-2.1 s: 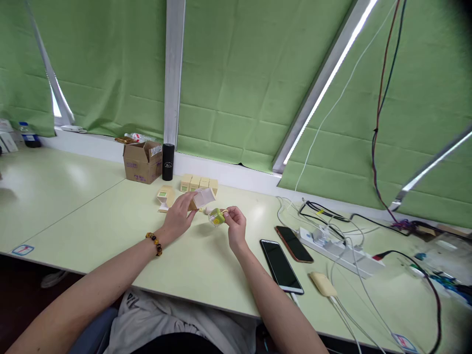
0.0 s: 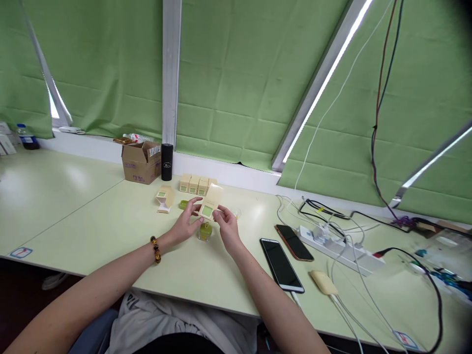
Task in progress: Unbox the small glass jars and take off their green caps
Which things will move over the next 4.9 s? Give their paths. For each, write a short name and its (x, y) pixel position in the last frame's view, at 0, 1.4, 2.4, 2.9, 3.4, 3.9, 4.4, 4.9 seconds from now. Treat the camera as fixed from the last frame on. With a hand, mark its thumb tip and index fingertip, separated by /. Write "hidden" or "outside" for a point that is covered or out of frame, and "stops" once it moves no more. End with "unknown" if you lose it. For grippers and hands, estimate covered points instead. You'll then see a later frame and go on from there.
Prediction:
small yellow carton: (210, 202) (213, 202) (217, 205) (201, 221) (207, 219) (159, 172) (152, 193) (155, 197)
left hand: (205, 218)/(203, 200) (203, 215)/(208, 202) (204, 213)/(204, 202) (200, 212)/(198, 210) (196, 211)/(200, 212) (155, 176)/(154, 171) (149, 195)/(147, 193) (155, 197)/(150, 194)
right hand: (214, 210)/(214, 206) (216, 208)/(217, 208) (220, 207)/(218, 205) (217, 222)/(207, 218) (218, 220)/(216, 214) (222, 213)/(224, 207) (220, 214)/(220, 209) (217, 215)/(216, 211)

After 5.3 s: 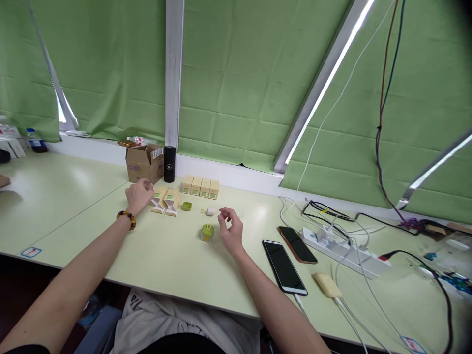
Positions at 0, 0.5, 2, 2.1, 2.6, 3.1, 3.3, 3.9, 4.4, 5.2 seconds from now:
green cap: (208, 231) (208, 231) (211, 213) (213, 212) (213, 213) (210, 209) (209, 207) (213, 213) (209, 215) (209, 219)
small clear jar: (207, 238) (208, 238) (210, 219) (212, 217) (216, 218) (209, 216) (209, 214) (209, 216) (204, 215) (209, 223)
small yellow ring pin: (208, 227) (209, 226) hidden hidden hidden hidden hidden (219, 212) (217, 213) (206, 214)
left hand: (152, 184)/(149, 182) (207, 246)/(217, 225) (210, 214)/(211, 207) (209, 213)/(210, 204) (215, 220)/(213, 209) (206, 211)/(210, 213) (208, 211)/(210, 207) (212, 225)/(211, 210) (212, 223)/(211, 210) (209, 215)/(211, 215)
right hand: (221, 215)/(219, 211) (224, 217)/(222, 213) (217, 217)/(217, 212) (217, 217)/(220, 210) (212, 221)/(219, 207) (215, 221)/(222, 206) (214, 222)/(221, 207) (212, 219)/(219, 206) (215, 216)/(219, 212) (207, 226)/(214, 208)

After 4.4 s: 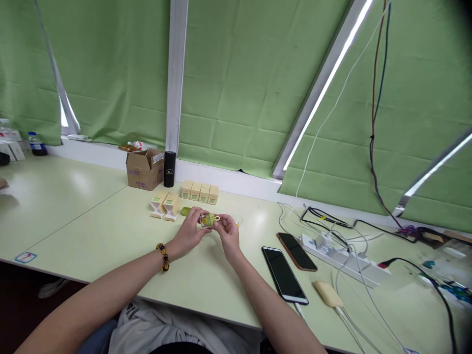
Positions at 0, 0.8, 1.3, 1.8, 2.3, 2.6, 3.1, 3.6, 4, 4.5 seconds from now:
green cap: (209, 220) (209, 224) (194, 208) (198, 214) (198, 214) (196, 213) (193, 210) (193, 210) (193, 211) (199, 219)
small clear jar: (204, 220) (208, 229) (211, 221) (211, 219) (229, 207) (245, 203) (250, 218) (240, 221) stops
white rounded insert: hidden hidden (199, 211) (202, 216) (203, 216) (202, 215) (198, 211) (198, 212) (199, 212) (205, 219)
small yellow ring pin: (216, 218) (205, 219) hidden hidden hidden hidden hidden hidden hidden hidden
left hand: (211, 228)/(210, 215) (208, 221)/(210, 220) (192, 201)/(191, 206) (197, 206)/(194, 212) (196, 206)/(194, 212) (196, 207)/(193, 211) (189, 204)/(190, 209) (190, 205)/(190, 209) (192, 205)/(192, 210) (204, 215)/(199, 217)
right hand: (215, 221)/(218, 218) (206, 232)/(213, 213) (212, 228)/(219, 211) (215, 228)/(211, 231) (233, 212)/(233, 213) (247, 205)/(249, 209) (255, 225)/(251, 221) (248, 229)/(243, 224) (258, 213)/(253, 208) (202, 231)/(207, 212)

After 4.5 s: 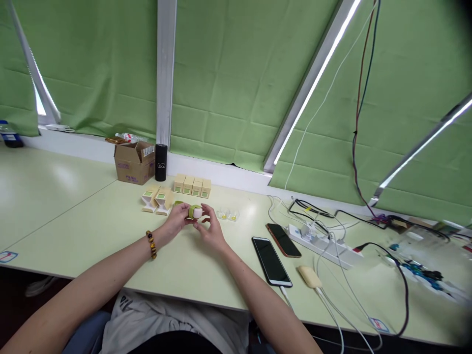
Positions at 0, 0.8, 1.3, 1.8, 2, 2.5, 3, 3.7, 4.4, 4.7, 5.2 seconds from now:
green cap: (192, 212) (202, 215) (208, 212) (206, 214) (205, 213) hidden hidden (204, 215) (213, 209) (208, 212) (204, 214)
white rounded insert: (198, 212) (204, 210) (203, 210) (201, 214) (200, 215) (201, 217) (201, 216) (199, 214) (188, 197) (183, 197) (187, 196)
left hand: (197, 209)/(192, 211) (204, 218)/(204, 215) (197, 216)/(204, 203) (199, 218)/(207, 211) (199, 217)/(206, 211) (200, 220)/(209, 212) (199, 220)/(208, 214) (197, 218)/(204, 212) (189, 200)/(189, 195) (183, 196)/(186, 193) (186, 194)/(186, 192)
right hand: (195, 224)/(200, 206) (199, 218)/(205, 208) (204, 217)/(206, 204) (204, 216)/(202, 207) (204, 216)/(200, 207) (204, 216)/(200, 210) (203, 217)/(197, 211) (202, 216)/(199, 209) (212, 212)/(214, 204) (208, 214)/(210, 208) (204, 217)/(206, 210)

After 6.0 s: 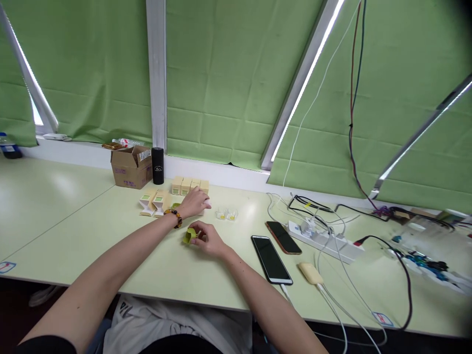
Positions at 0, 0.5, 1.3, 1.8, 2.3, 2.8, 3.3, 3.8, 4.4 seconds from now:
green cap: (190, 236) (192, 237) (192, 236) (192, 236) (197, 227) (206, 214) (209, 214) (208, 213) (201, 218)
left hand: (211, 207)/(208, 205) (214, 216)/(209, 213) (204, 212)/(204, 205) (202, 210)/(202, 208) (197, 201)/(200, 198) (191, 216)/(198, 204) (197, 224)/(206, 208) (198, 228)/(207, 219) (196, 217)/(194, 222)
right hand: (191, 241)/(188, 231) (194, 241)/(189, 232) (194, 240)/(190, 233) (194, 240)/(191, 233) (197, 231)/(195, 222) (212, 214)/(208, 209) (215, 210)/(208, 207) (211, 213)/(212, 203) (196, 224)/(199, 211)

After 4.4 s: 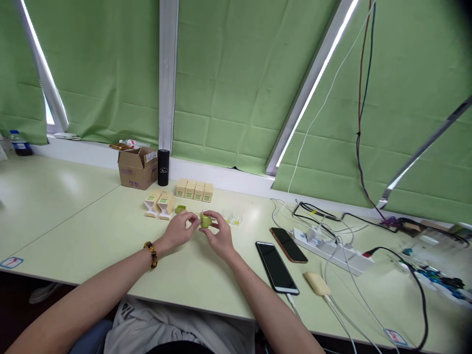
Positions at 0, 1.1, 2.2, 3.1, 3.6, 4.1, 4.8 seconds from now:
left hand: (200, 220)/(198, 224) (196, 219)/(200, 220) (196, 220)/(199, 223) (200, 225)/(202, 213) stops
right hand: (201, 228)/(204, 214) (199, 227)/(206, 213) (199, 230)/(203, 215) (205, 226)/(205, 215) (211, 223)/(204, 221) (210, 222)/(205, 225) (209, 224)/(203, 227)

